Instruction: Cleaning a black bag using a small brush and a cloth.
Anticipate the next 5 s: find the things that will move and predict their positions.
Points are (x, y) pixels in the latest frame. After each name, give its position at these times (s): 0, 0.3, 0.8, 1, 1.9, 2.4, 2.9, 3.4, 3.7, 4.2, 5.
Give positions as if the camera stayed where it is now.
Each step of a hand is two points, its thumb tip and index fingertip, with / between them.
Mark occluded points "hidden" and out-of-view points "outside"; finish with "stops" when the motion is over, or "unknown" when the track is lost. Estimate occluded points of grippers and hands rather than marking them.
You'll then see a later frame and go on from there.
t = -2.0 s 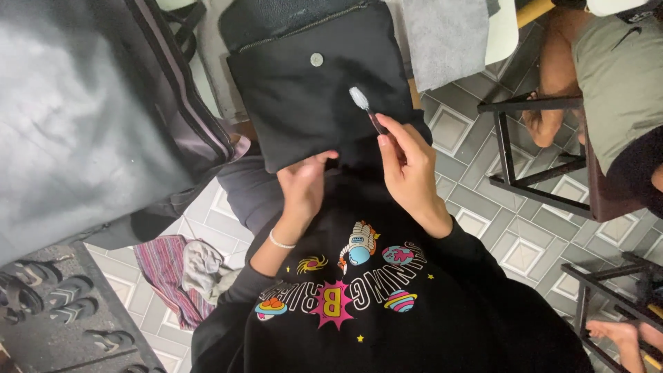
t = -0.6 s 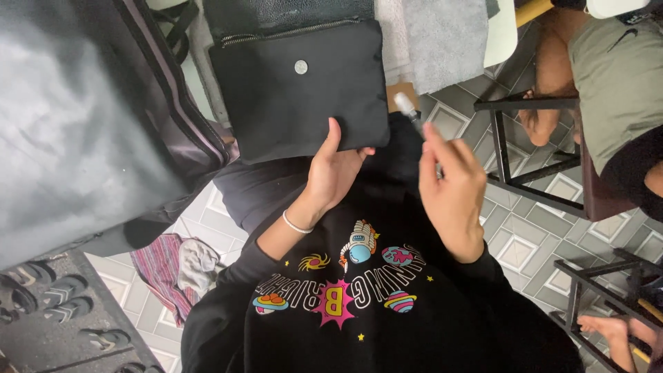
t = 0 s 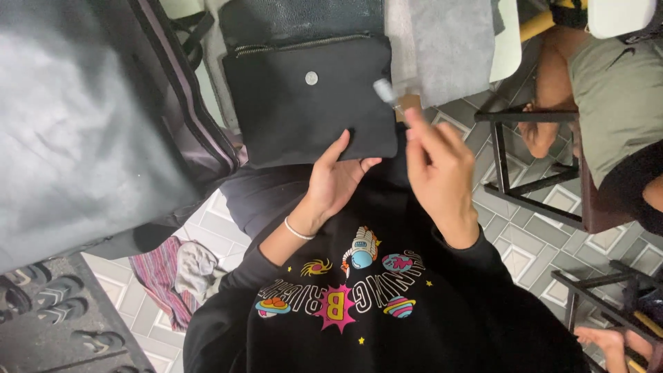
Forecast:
small toothbrush: (396, 107) (387, 99) (388, 81) (381, 83) (370, 138) (401, 154) (416, 146) (386, 146) (370, 128) (385, 114) outside
left hand: (346, 131)/(372, 126) (346, 135)/(373, 125) (355, 146)/(370, 130) (354, 148)/(368, 135) (312, 145)/(356, 136) (332, 150)/(367, 155) (336, 153)/(365, 150) (332, 149)/(372, 144) (322, 151)/(365, 139) (320, 159)/(349, 132) (283, 161)/(295, 191)
right hand: (422, 130)/(414, 110) (407, 121)/(399, 103) (403, 105)/(395, 85) (400, 108)/(394, 85) (394, 147)/(382, 135) (425, 165)/(413, 154) (436, 162)/(425, 150) (414, 154)/(402, 141) (384, 155)/(374, 148) (389, 141)/(387, 127) (380, 24)/(395, 14)

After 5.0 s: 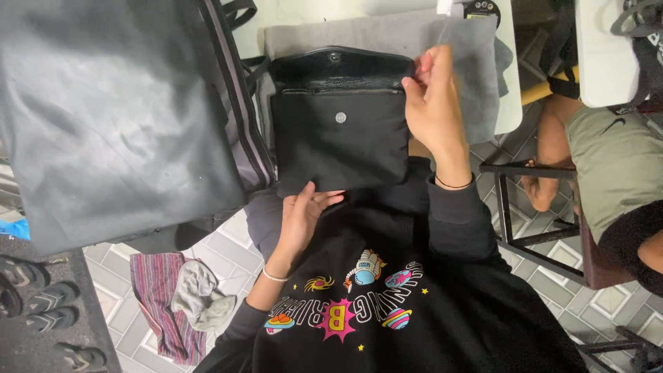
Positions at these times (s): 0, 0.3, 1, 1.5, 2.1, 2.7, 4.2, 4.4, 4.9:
black flap bag: (340, 120) (359, 100) (355, 74) stops
small toothbrush: (441, 26) (412, 43) (340, 84) (297, 110) (301, 159) (302, 163) (379, 88) (422, 80) (532, 39)
left hand: (313, 182)/(320, 210) (331, 168)/(354, 188) (309, 156)/(306, 155) (288, 165)/(270, 143) (290, 175)/(283, 183) (290, 178)/(284, 180) (314, 140)/(296, 116) (312, 141)/(293, 117) (308, 143)/(293, 122)
right hand: (410, 79)/(424, 73) (437, 37)/(456, 35) (430, 10)/outside (320, 131)/(311, 117) (309, 170)/(300, 166) (316, 164)/(308, 162) (390, 113)/(387, 96) (437, 103)/(430, 92) (536, 57)/(533, 44)

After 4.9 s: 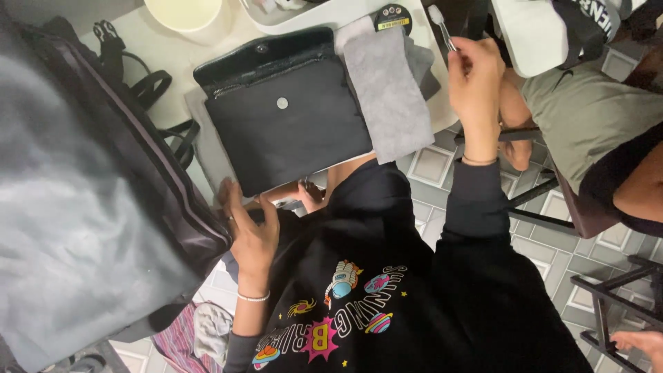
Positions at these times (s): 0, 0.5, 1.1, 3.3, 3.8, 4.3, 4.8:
small toothbrush: (446, 35) (440, 48) (425, 52) hidden hidden hidden hidden
left hand: (257, 195)/(234, 183) (257, 195)/(235, 182) (258, 195)/(236, 181) (250, 200)/(231, 187) (254, 203)/(235, 188) (263, 192)/(222, 175) (278, 170)/(221, 147)
right hand: (455, 51)/(449, 39) (441, 45)/(434, 34) (431, 53)/(417, 29) outside unknown

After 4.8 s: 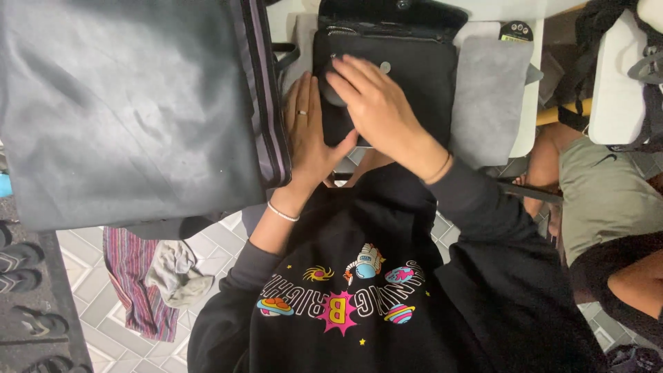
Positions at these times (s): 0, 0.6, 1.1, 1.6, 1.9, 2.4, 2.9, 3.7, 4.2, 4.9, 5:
round dark gray sponge pad: (336, 85) (355, 96) (361, 89) (360, 91) (396, 122) (356, 121) (352, 79) (400, 75) (331, 59) (380, 97) (382, 96)
left hand: (359, 126)/(316, 80) (363, 129)/(314, 80) (368, 138)/(314, 80) (368, 136)/(317, 80) (369, 139)/(319, 81) (363, 142)/(317, 85) (369, 145)/(320, 83) (369, 142)/(323, 84) (362, 137)/(316, 90) (369, 145)/(320, 85) (369, 146)/(321, 86)
right hand: (356, 91)/(332, 76) (373, 101)/(349, 84) (380, 101)/(352, 81) (381, 99)/(353, 83) (414, 129)/(381, 124) (371, 126)/(349, 123) (376, 95)/(345, 74) (402, 89)/(392, 73) (323, 85)/(308, 65) (383, 104)/(365, 96) (388, 100)/(370, 90)

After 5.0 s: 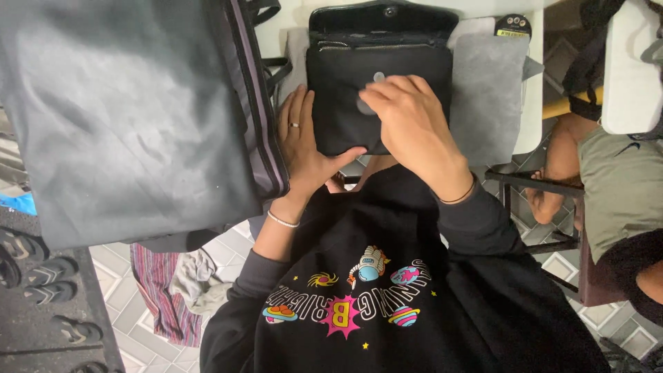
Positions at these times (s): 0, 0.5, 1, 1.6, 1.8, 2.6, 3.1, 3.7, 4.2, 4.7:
round dark gray sponge pad: (373, 99) (367, 134) (400, 115) (415, 111) (414, 109) (445, 71) (394, 11) outside (332, 33) (334, 112)
left hand: (365, 149)/(313, 94) (363, 150)/(312, 95) (353, 107)/(309, 70) (339, 34)/(329, 28) (327, 31)/(324, 29) (336, 116)/(310, 82) (343, 129)/(307, 78) (344, 127)/(309, 74) (342, 134)/(305, 76) (296, 108)/(294, 75)
right hand: (380, 103)/(361, 94) (393, 129)/(357, 127) (412, 127)/(400, 105) (423, 122)/(421, 105) (422, 119)/(421, 101) (452, 74)/(476, 43) unknown

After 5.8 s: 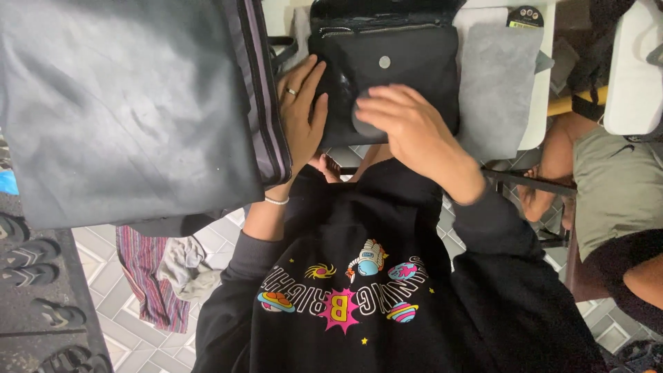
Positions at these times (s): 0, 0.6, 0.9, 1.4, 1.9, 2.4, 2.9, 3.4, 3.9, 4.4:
round dark gray sponge pad: (370, 115) (380, 121) (373, 82) (341, 138) (338, 107) (344, 115) (359, 122) (379, 134) (380, 140) (358, 82)
left hand: (321, 89)/(323, 62) (315, 93)/(325, 60) (303, 89)/(319, 59) (295, 96)/(319, 63) (293, 101)/(316, 62) (295, 97)/(319, 63) (315, 90)/(317, 62) (315, 90)/(320, 61) (329, 103)/(320, 67) (343, 147)/(320, 120)
right hand: (392, 117)/(360, 112) (400, 125)/(366, 121) (399, 87)/(363, 75) (348, 120)/(327, 120) (352, 102)/(326, 100) (365, 111)/(332, 107) (382, 119)/(350, 115) (401, 132)/(372, 125) (400, 142)/(372, 130) (379, 88)/(350, 74)

